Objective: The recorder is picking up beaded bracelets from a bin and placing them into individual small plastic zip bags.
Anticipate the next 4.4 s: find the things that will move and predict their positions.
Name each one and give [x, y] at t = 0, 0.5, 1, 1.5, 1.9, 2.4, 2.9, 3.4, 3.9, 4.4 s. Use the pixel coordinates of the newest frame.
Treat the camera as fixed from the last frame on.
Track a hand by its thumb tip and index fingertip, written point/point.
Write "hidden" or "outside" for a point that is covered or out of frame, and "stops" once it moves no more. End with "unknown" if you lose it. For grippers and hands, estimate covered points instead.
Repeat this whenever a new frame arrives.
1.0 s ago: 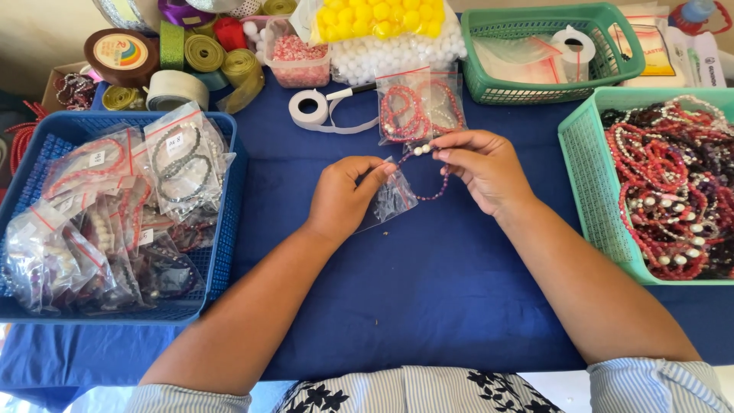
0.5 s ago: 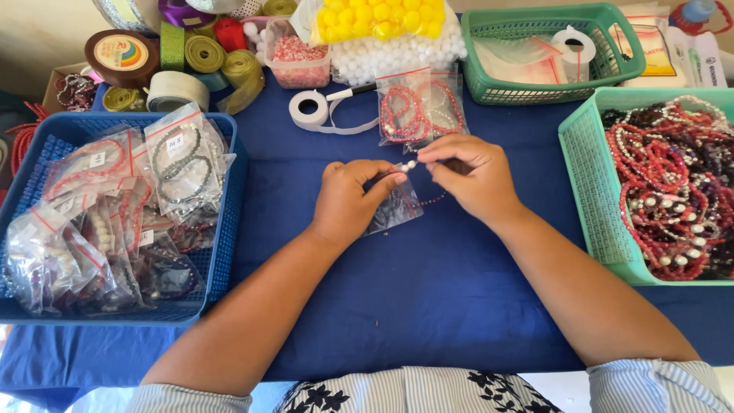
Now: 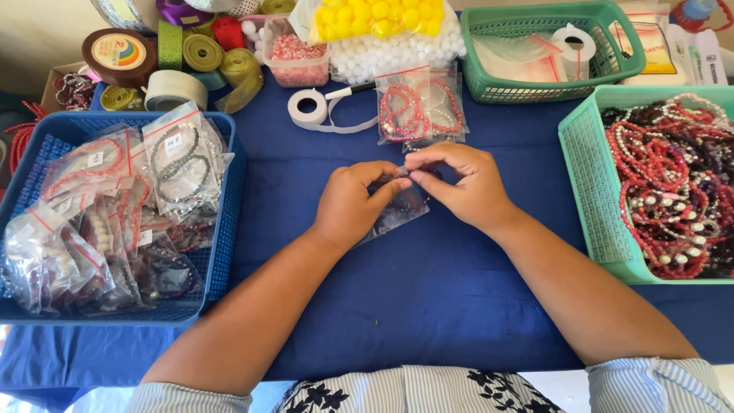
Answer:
purple beaded bracelet with white pearls: [413, 189] [416, 174] [417, 178] [411, 192] [404, 193] [400, 197] [411, 210] [410, 211] [406, 215] [416, 209]
small clear zip bag: [396, 208] [403, 211] [404, 211] [402, 210] [403, 201] [399, 201] [413, 197] [412, 196] [407, 198] [417, 194]
left hand: [406, 184]/[400, 175] [389, 167]/[391, 164] [391, 168]/[392, 170] [388, 166]/[387, 168] [380, 161]/[381, 161] [387, 149]/[388, 152] [410, 162]/[414, 162] [407, 162]/[409, 161] [411, 164]/[415, 164] [406, 159]/[411, 159]
right hand: [416, 176]/[413, 161] [435, 150]/[438, 136] [434, 155]/[430, 142] [428, 167]/[417, 152] [417, 173]/[414, 158] [417, 169]/[413, 172] [430, 159]/[430, 160] [436, 156]/[437, 139] [426, 163]/[429, 141] [436, 156]/[441, 133]

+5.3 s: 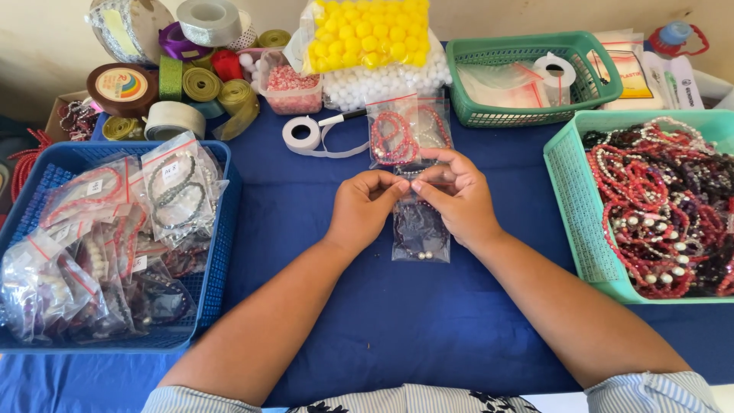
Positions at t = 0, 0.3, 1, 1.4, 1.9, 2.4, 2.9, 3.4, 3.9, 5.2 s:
purple beaded bracelet with white pearls: [420, 233] [421, 234] [410, 228] [410, 231] [398, 231] [401, 232] [409, 229] [416, 230] [420, 228] [422, 138]
small clear zip bag: [420, 220] [421, 222] [410, 215] [410, 218] [398, 215] [399, 219] [409, 215] [416, 216] [420, 214] [422, 134]
left hand: [404, 185]/[406, 186] [407, 189]/[407, 188] [402, 182]/[402, 183] [406, 186]/[408, 184] [405, 185]/[399, 174] [407, 184]/[408, 183] [403, 181]/[404, 182] [405, 183]/[406, 183] [401, 181]/[404, 182] [411, 180]/[388, 131]
right hand: [418, 185]/[421, 153] [420, 186]/[427, 144] [420, 182]/[432, 144] [420, 184]/[429, 149] [420, 183]/[430, 149] [420, 182]/[428, 150] [426, 179]/[437, 144] [418, 185]/[430, 144] [421, 182]/[433, 142] [442, 165]/[447, 140]

